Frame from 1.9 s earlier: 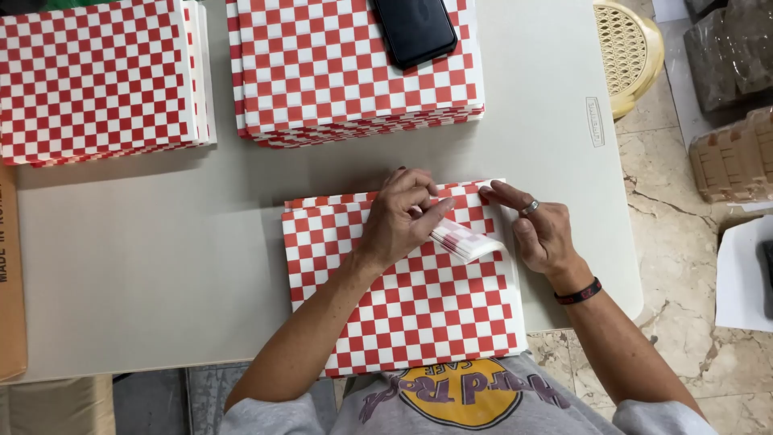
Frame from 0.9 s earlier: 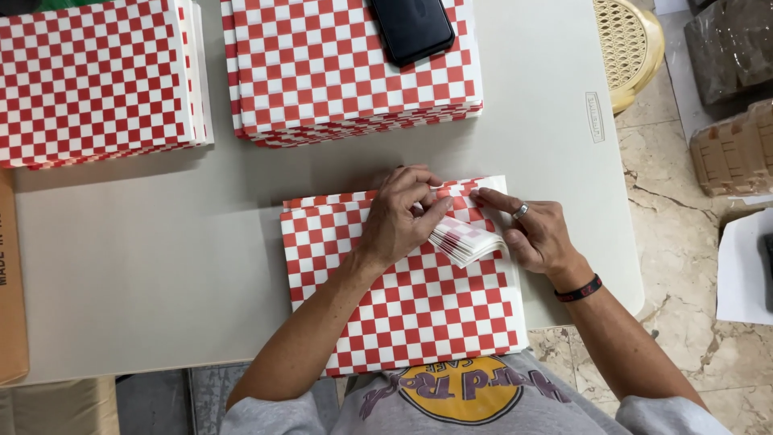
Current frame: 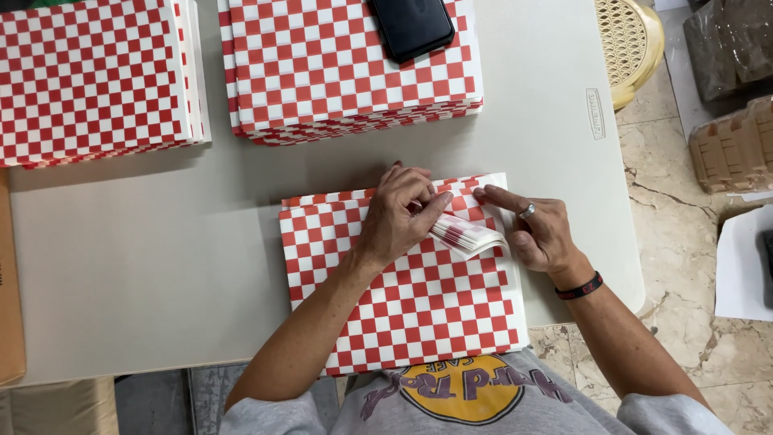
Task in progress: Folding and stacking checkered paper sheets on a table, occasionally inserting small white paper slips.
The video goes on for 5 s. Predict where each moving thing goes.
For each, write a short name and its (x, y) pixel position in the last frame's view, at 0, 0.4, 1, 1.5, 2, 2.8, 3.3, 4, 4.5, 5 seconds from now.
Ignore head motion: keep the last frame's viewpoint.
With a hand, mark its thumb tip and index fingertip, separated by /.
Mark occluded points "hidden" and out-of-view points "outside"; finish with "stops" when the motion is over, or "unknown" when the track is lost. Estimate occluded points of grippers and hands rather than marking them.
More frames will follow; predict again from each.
left hand: (449, 198)/(424, 215) (451, 198)/(424, 215) (446, 192)/(430, 196) (449, 197)/(425, 214) stops
right hand: (516, 235)/(488, 186) (522, 211)/(494, 172) (527, 210)/(496, 172) (530, 217)/(496, 172) (527, 209)/(494, 175) (520, 216)/(489, 176) (521, 238)/(496, 184) (527, 229)/(498, 177) (520, 217)/(489, 178) (530, 225)/(501, 177)

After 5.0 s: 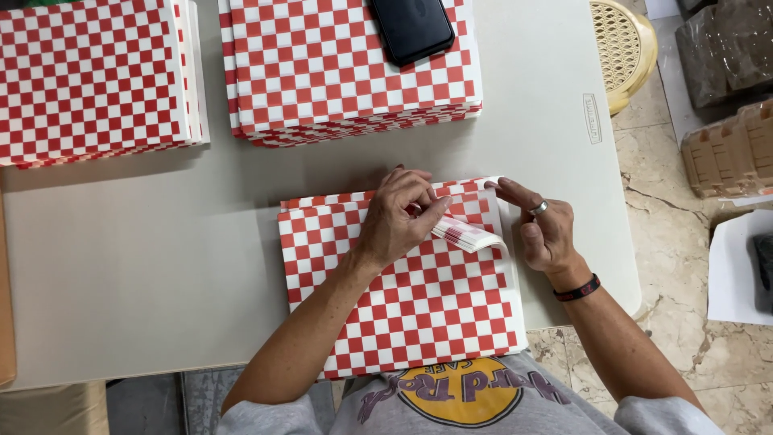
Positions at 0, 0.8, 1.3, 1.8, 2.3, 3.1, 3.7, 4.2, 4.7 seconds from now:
left hand: (448, 203)/(425, 217) (446, 205)/(427, 217) (450, 202)/(429, 216) (451, 204)/(426, 217) (449, 200)/(427, 215) (451, 201)/(425, 217) (449, 198)/(426, 215) (449, 202)/(426, 216) (448, 205)/(444, 202)
right hand: (529, 227)/(501, 180) (525, 229)/(498, 179) (525, 219)/(493, 176) (522, 231)/(493, 183) (513, 230)/(485, 185) (515, 229)/(485, 186) (518, 214)/(489, 178) (533, 219)/(504, 176) (513, 209)/(498, 182)

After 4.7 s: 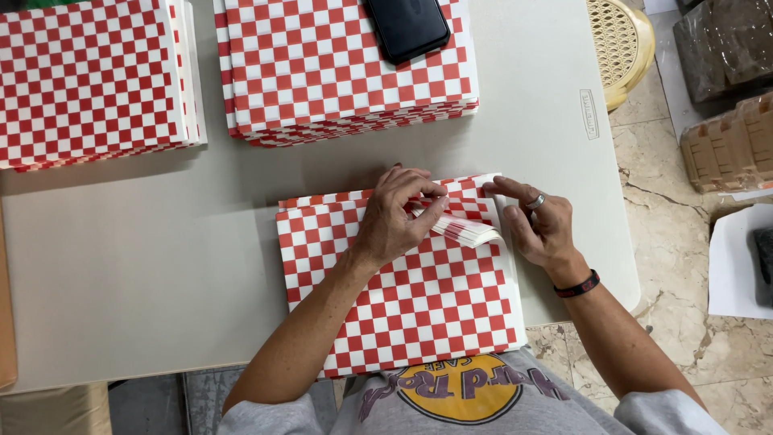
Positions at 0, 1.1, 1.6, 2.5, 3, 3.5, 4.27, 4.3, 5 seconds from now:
left hand: (445, 203)/(441, 200) (442, 194)/(439, 196) (451, 204)/(426, 220) stops
right hand: (510, 206)/(494, 179) (485, 205)/(490, 223) (504, 210)/(486, 173) (515, 226)/(491, 180) (502, 230)/(481, 182) (527, 228)/(501, 175) (515, 235)/(494, 181) (518, 233)/(499, 178) (506, 226)/(485, 179)

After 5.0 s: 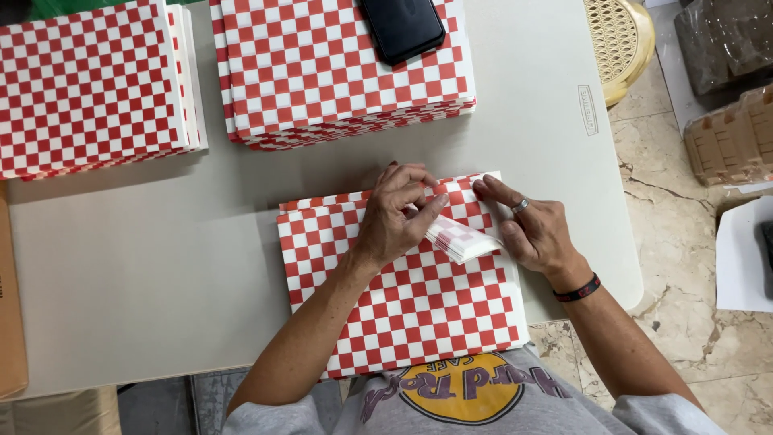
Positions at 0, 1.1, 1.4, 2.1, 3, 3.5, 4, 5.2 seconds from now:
left hand: (448, 200)/(423, 217) (445, 203)/(423, 214) (445, 197)/(422, 214) (443, 197)/(432, 196) (444, 196)/(421, 215) (443, 200)/(422, 215) (445, 201)/(423, 214) (439, 195)/(430, 209)
right hand: (506, 224)/(483, 178) (528, 225)/(506, 173) (514, 222)/(492, 172) (519, 223)/(498, 174) (517, 220)/(493, 175) (514, 208)/(514, 164) (489, 206)/(486, 180) (498, 234)/(464, 225)

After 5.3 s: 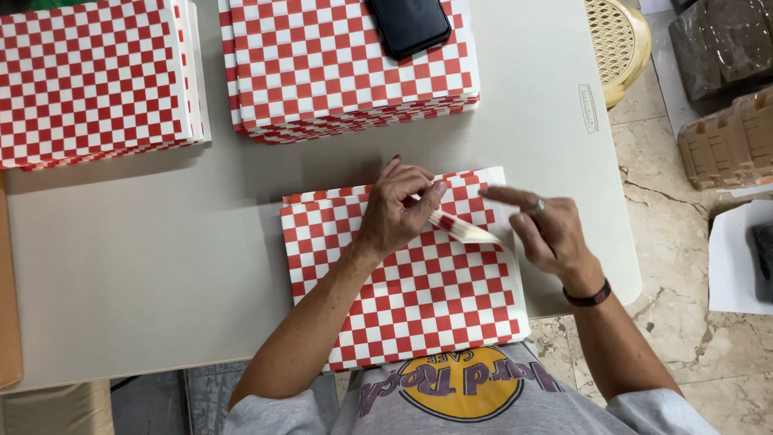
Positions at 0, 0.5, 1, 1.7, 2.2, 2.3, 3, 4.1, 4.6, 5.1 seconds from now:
left hand: (445, 188)/(432, 208) (450, 194)/(429, 213) (451, 196)/(431, 212) (445, 192)/(427, 211) (445, 194)/(427, 212) (444, 193)/(427, 212) (445, 192)/(426, 211) (445, 188)/(428, 209) (444, 187)/(428, 211) (441, 228)/(440, 214)
right hand: (519, 216)/(482, 186) (506, 222)/(481, 179) (508, 229)/(474, 188) (532, 236)/(506, 180) (490, 203)/(485, 202) (486, 202)/(488, 210) (475, 208)/(494, 219) (506, 218)/(477, 189) (492, 208)/(483, 184) (524, 215)/(496, 181)

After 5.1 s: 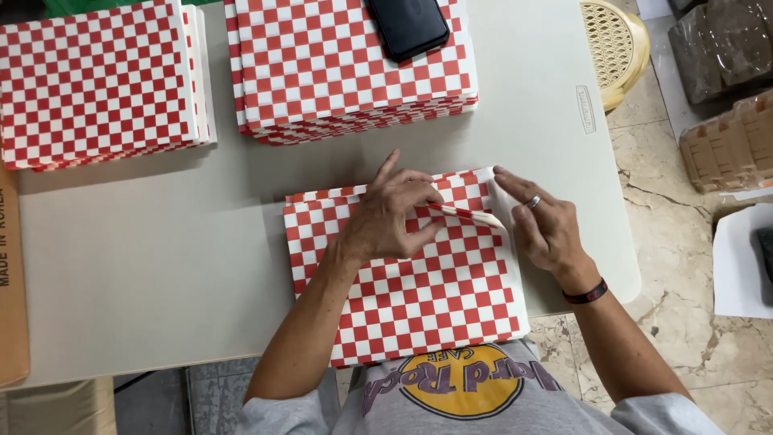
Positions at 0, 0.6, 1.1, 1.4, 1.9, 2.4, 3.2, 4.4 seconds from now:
thin batch of red checkered sheets: (408, 277) (345, 297) (155, 303) (164, 290) stops
left hand: (441, 224)/(440, 210) (350, 225)/(361, 189) (171, 239)/(163, 238) (204, 228)/(188, 185) (353, 359)/(343, 347) (341, 346)/(321, 371) (333, 361)/(305, 296) (339, 304)/(317, 277)
right hand: (522, 210)/(494, 177) (455, 266)/(448, 254) (213, 283)/(226, 263) (323, 262)/(307, 230) (434, 295)/(420, 263) (440, 293)/(425, 269) (364, 220)/(382, 201) (493, 224)/(508, 200)

